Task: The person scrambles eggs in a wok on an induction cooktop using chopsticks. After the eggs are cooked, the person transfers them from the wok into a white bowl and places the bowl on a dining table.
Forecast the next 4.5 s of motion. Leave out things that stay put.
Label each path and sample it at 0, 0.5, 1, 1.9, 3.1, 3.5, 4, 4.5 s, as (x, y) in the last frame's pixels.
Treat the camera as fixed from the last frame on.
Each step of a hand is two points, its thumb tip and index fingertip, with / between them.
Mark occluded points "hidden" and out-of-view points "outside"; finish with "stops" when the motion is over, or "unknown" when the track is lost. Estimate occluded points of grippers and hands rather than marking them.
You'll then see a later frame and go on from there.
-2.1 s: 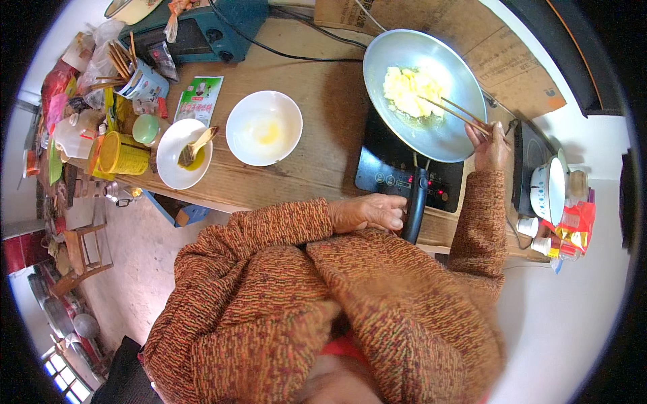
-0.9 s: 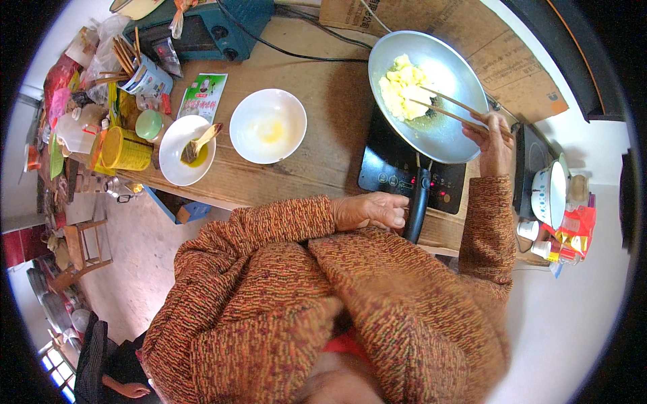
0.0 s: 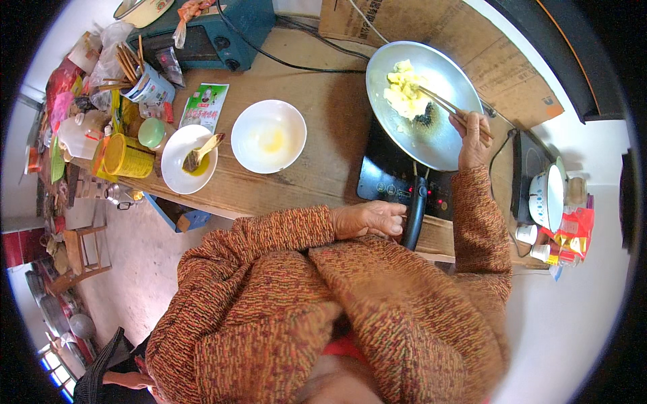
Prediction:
pair of wooden chopsticks: (452, 110) (458, 125) (451, 109) (462, 99) (477, 148) (458, 129) (463, 123) (475, 113)
yellow scrambled eggs: (406, 91) (405, 96) (408, 97) (413, 103) (428, 115) (408, 105) (408, 105) (428, 104)
left hand: (400, 232)/(418, 222) (400, 231)/(413, 224) (401, 230)/(419, 222) (399, 228)/(417, 220) (398, 230)/(417, 221) (394, 228)/(413, 218) (398, 231)/(406, 208) (357, 200)/(356, 182)
right hand: (474, 114)/(465, 116) (485, 128)/(473, 128) (463, 107)/(456, 109) (481, 94)/(471, 98) (513, 148)/(500, 148) (486, 130)/(476, 132) (499, 129)/(490, 126) (502, 113)/(490, 112)

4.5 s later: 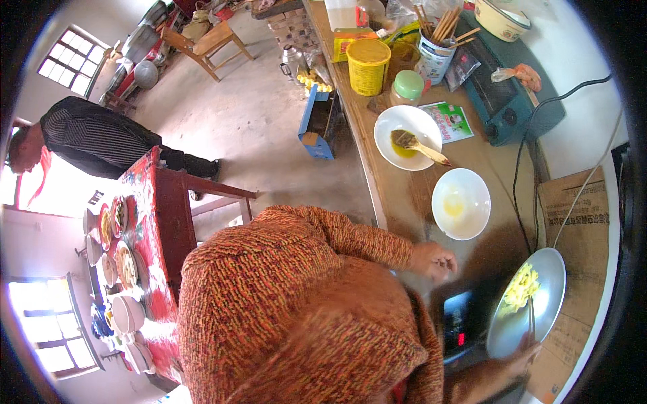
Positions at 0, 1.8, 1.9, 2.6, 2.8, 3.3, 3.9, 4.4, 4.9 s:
pair of wooden chopsticks: (532, 323) (515, 313) (516, 316) (520, 326) (511, 344) (529, 323) (531, 309) (518, 329) (512, 333)
yellow scrambled eggs: (522, 287) (514, 270) (513, 271) (523, 284) (522, 284) (521, 271) (519, 267) (515, 288) (516, 292)
left hand: (444, 280)/(453, 271) (419, 240)/(425, 237) stops
right hand: (542, 341)/(536, 334) (521, 330)/(518, 323) (522, 334)/(519, 328) (524, 351)/(521, 345) (519, 364)/(515, 358) (535, 349)/(529, 342) (539, 326)/(532, 322) (525, 345)/(520, 340) (519, 358)/(515, 352)

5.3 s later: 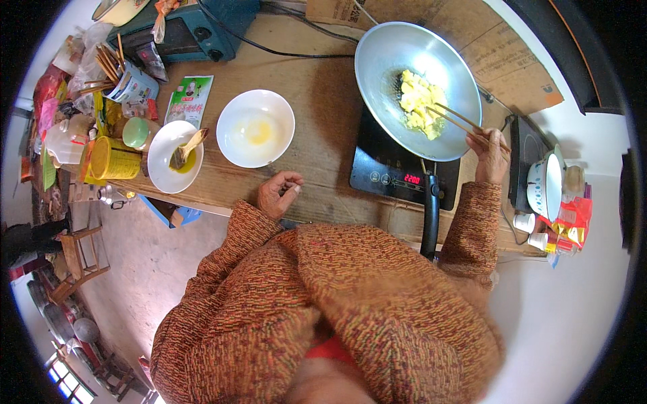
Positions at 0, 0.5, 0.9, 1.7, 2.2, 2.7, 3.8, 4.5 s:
pair of wooden chopsticks: (468, 126) (470, 113) (448, 105) (460, 114) (459, 127) (467, 141) (464, 129) (477, 136)
yellow scrambled eggs: (422, 103) (401, 97) (400, 97) (410, 106) (413, 107) (408, 105) (415, 93) (415, 93)
right hand: (497, 131)/(485, 132) (499, 119)/(488, 121) (480, 109)/(467, 111) (492, 121)/(481, 123) (488, 132)/(477, 133) (495, 143)/(484, 145) (499, 141)/(488, 138) (505, 141)/(494, 140)

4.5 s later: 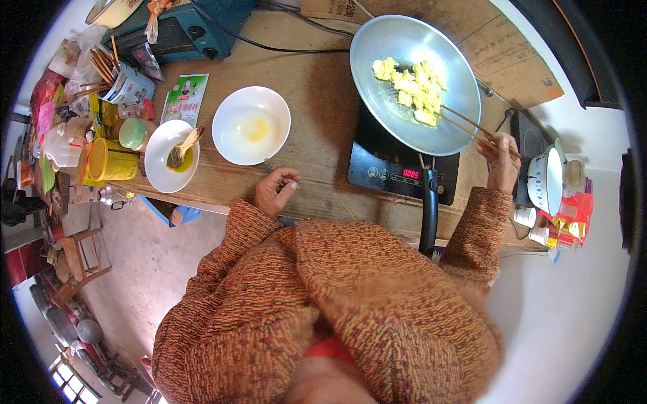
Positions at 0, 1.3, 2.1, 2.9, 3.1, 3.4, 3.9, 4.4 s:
pair of wooden chopsticks: (477, 131) (437, 81) (465, 159) (463, 167) (459, 165) (456, 163) stops
right hand: (506, 137)/(495, 135) (471, 83)/(459, 86) (508, 176)/(497, 174) (493, 182)/(482, 180) (489, 175)/(477, 174) (485, 172)/(475, 171) (479, 170)/(475, 165) (488, 175)/(468, 161)

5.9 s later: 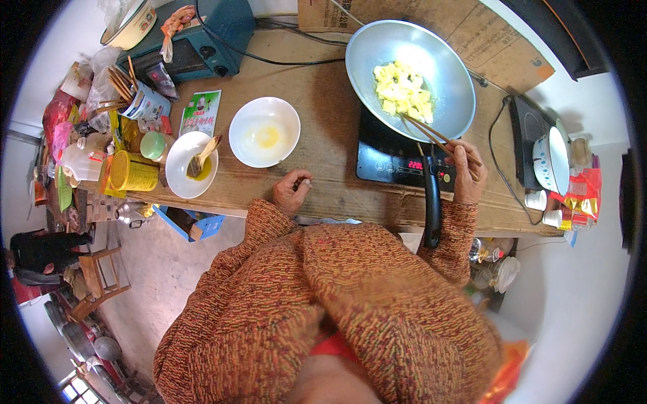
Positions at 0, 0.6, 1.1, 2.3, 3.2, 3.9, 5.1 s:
pair of wooden chopsticks: (441, 140) (464, 105) (451, 74) (463, 122) (444, 118) (427, 101) (451, 96)
yellow scrambled eggs: (402, 91) (403, 91) (403, 92) (404, 92) (402, 89) (403, 81) (400, 74)
right hand: (460, 147)/(453, 142) (487, 109)/(477, 108) (455, 80)/(456, 79) (491, 123)/(482, 125) (482, 119)/(470, 119) (438, 113)/(441, 111) (469, 95)/(461, 100)

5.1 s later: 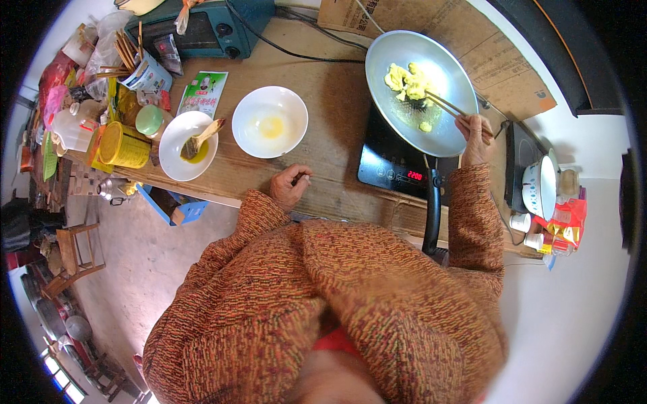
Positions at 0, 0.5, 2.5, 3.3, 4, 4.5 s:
pair of wooden chopsticks: (458, 114) (469, 118) (436, 101) (455, 94) (455, 118) (469, 114)
yellow scrambled eggs: (409, 85) (410, 94) (412, 97) stops
right hand: (476, 116)/(467, 119) (491, 121)/(481, 122) (455, 110)/(449, 109) (487, 97)/(477, 99) (467, 126)/(465, 124) (497, 119)/(487, 121)

